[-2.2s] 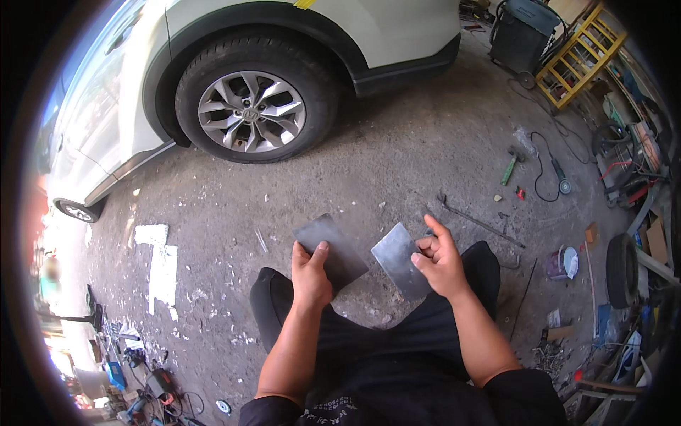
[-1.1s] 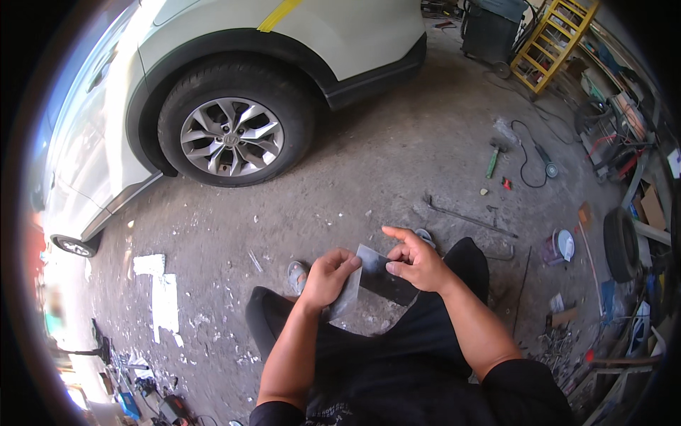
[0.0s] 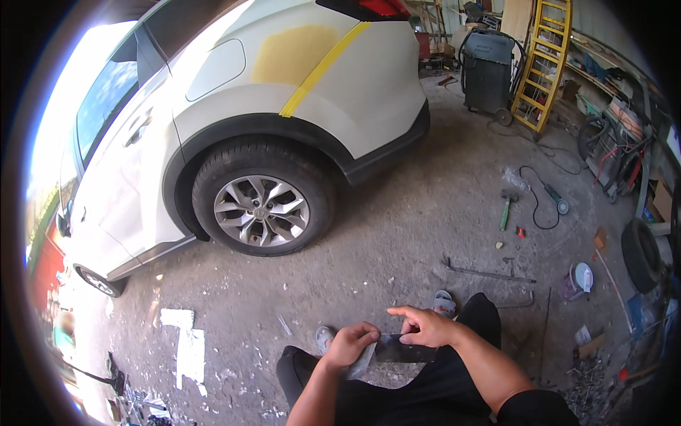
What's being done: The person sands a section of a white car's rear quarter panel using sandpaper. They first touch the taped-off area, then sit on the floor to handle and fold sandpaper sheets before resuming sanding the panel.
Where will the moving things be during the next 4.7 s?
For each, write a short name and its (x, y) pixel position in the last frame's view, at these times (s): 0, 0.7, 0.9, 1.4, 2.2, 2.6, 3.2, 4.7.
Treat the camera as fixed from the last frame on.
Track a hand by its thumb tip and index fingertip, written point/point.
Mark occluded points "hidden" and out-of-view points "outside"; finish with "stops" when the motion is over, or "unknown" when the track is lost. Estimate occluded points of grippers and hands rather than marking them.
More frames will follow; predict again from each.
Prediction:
dark metal filler spreader: (361, 361) (359, 363) (358, 361) (366, 339) (359, 346) (359, 345) (370, 345) (356, 313)
shiny metal filler spreader: (403, 348) (404, 330) (401, 328) (397, 315) (407, 320) (409, 321) (386, 316) (364, 330)
left hand: (376, 334)/(378, 334) (373, 334)/(375, 336) (369, 328)/(373, 334) (373, 325)/(377, 330) (348, 311)/(363, 317) (341, 318)/(361, 318) (348, 322)/(371, 314) (315, 312)/(364, 303)
right hand: (403, 341)/(390, 312) (408, 322)/(404, 288) (407, 320)/(405, 288) (407, 311)/(414, 284) (410, 315)/(412, 287) (409, 315)/(415, 284) (391, 315)/(405, 284) (378, 334)/(376, 302)

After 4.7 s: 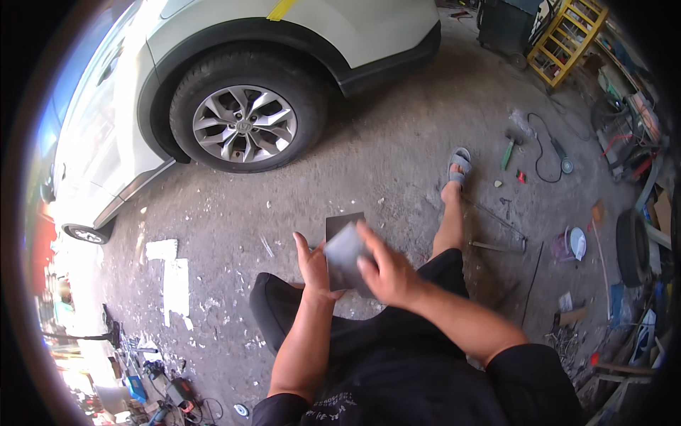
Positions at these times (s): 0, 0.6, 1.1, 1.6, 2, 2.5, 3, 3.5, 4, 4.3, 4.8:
dark metal filler spreader: (342, 236) (331, 233) (329, 234) (344, 256) (353, 253) (348, 252) (350, 250) (357, 264) (356, 277) (350, 282) (358, 272)
shiny metal filler spreader: (350, 259) (373, 246) (372, 252) (369, 233) (378, 222) (375, 228) (379, 237) (371, 217) (397, 235) (387, 272) (411, 234)
left hand: (294, 235)/(352, 225) (318, 232)/(332, 220) (318, 232)/(326, 217) (349, 250)/(339, 239) (352, 252)/(348, 235) (353, 250)/(348, 233) (354, 251)/(348, 235) (346, 249)/(345, 240) (352, 257)/(355, 250) (347, 261)/(348, 253) (360, 262)/(354, 255)
right hand: (366, 264)/(366, 226) (382, 249)/(394, 211) (381, 253)/(398, 216) (380, 234)/(397, 199) (386, 223)/(404, 189) (384, 229)/(403, 195) (386, 237)/(406, 205) (382, 227)/(404, 193) (399, 211)/(416, 175) (386, 265)/(396, 228) (410, 210)/(422, 187)

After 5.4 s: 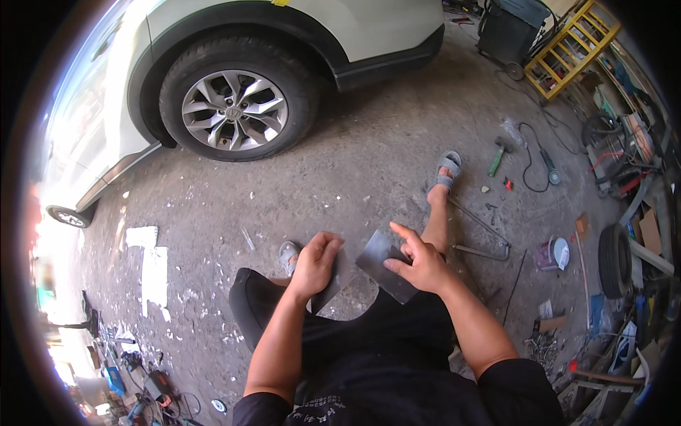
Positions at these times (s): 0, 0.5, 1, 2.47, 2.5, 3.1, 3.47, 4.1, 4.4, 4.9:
dark metal filler spreader: (332, 281) (346, 291) (360, 296) (339, 290) (335, 288) (334, 274) (340, 274) (348, 284) (348, 287) (343, 286)
shiny metal filler spreader: (387, 266) (390, 265) (384, 257) (382, 259) (383, 260) (377, 262) (371, 256) (355, 246) (354, 250) (358, 246)
left hand: (338, 242)/(341, 243) (360, 259)/(357, 261) (372, 265)/(370, 269) (337, 245)/(346, 255) (331, 242)/(342, 253) (308, 251)/(337, 244) (321, 257)/(337, 239) (337, 263)/(347, 238) (332, 259)/(353, 245) (316, 253)/(346, 240)
right hand: (390, 264)/(397, 223) (393, 261)/(396, 223) (388, 256)/(397, 219) (386, 253)/(397, 220) (387, 252)/(398, 220) (383, 261)/(394, 227) (377, 257)/(392, 222) (366, 251)/(379, 214) (363, 261)/(373, 224) (365, 257)/(382, 214)

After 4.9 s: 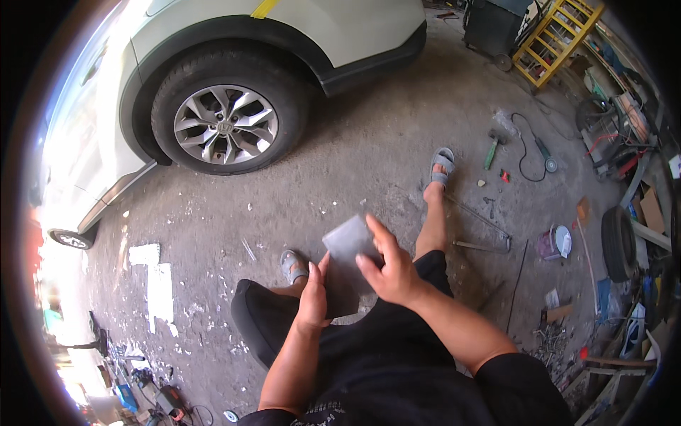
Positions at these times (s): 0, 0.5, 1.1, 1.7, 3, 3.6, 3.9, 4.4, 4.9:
dark metal filler spreader: (340, 290) (321, 252) (328, 271) (329, 269) (340, 299) (335, 296) (343, 301) (335, 295) (343, 297)
shiny metal filler spreader: (352, 250) (367, 300) (372, 278) (388, 250) (384, 279) (384, 281) (382, 292) (362, 283) (392, 254)
left hand: (312, 259)/(341, 244) (313, 251)/(304, 222) (322, 267)/(320, 237) (318, 259)/(318, 253) (355, 267)/(356, 268) (343, 264)/(342, 270) (355, 275)/(354, 277) (344, 265)/(346, 271) (344, 267)/(349, 278)
right hand: (361, 261)/(373, 217) (370, 295)/(370, 256) (376, 271)/(382, 225) (396, 254)/(409, 207) (387, 279)/(385, 233) (388, 282)/(387, 235) (382, 286)/(378, 241) (369, 299)/(361, 256) (383, 265)/(395, 220)

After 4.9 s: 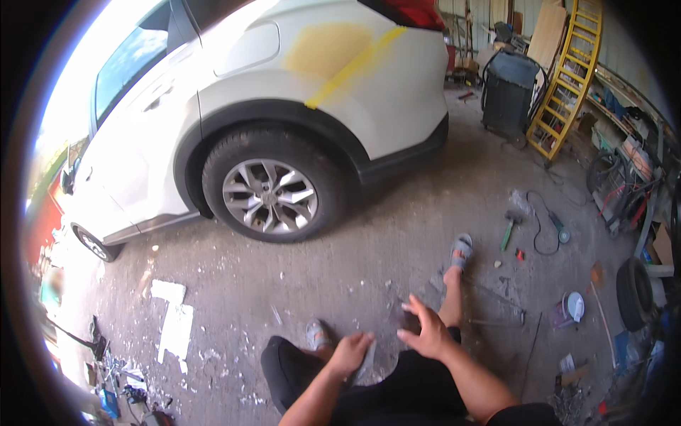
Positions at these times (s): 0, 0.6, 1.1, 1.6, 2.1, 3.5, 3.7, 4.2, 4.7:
dark metal filler spreader: (365, 360) (367, 335) (369, 336) (367, 333) hidden (369, 333) stops
shiny metal filler spreader: (411, 324) (401, 333) stops
left hand: (369, 334)/(372, 344) (362, 325)/(361, 318) stops
right hand: (402, 333)/(415, 296) (405, 332)/(401, 308) (396, 338)/(410, 306) (398, 336)/(412, 303) (403, 336)/(411, 305) (401, 334)/(405, 307) (399, 336)/(402, 309) (401, 337)/(402, 305) (405, 335)/(406, 298)

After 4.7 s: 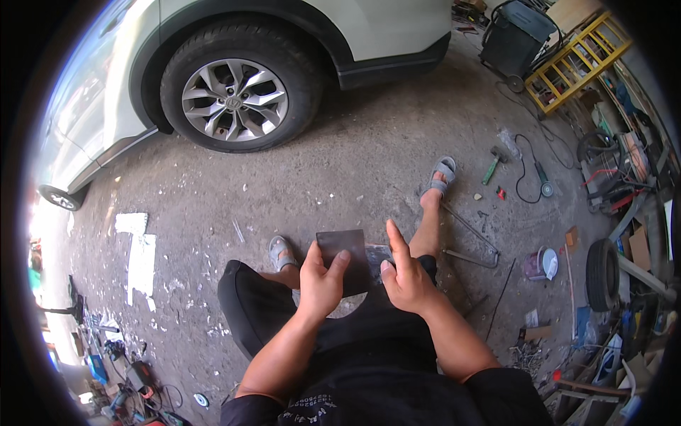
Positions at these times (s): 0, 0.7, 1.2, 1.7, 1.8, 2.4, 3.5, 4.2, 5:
dark metal filler spreader: (345, 262) (345, 268) (324, 278) (334, 288) (334, 288) (349, 287) (329, 249) (334, 252) (330, 244)
shiny metal filler spreader: (379, 264) (402, 273) (400, 268) (381, 275) (382, 275) (368, 257) (372, 267) (366, 259) (365, 262)
left hand: (348, 251)/(344, 240) (343, 259)/(343, 245) (327, 243)/(334, 257) (344, 258)/(345, 265) (343, 258)/(344, 265) (358, 259)/(358, 256) (334, 255)/(340, 242) (345, 262)/(347, 245) (339, 259)/(340, 241)
right hand: (385, 267)/(391, 222) (401, 248)/(402, 210) (398, 251)/(403, 205) (388, 262)/(388, 227) (388, 262)/(388, 226) (382, 241)/(391, 215) (376, 259)/(401, 221) (369, 258)/(388, 219) (369, 257)/(383, 218)

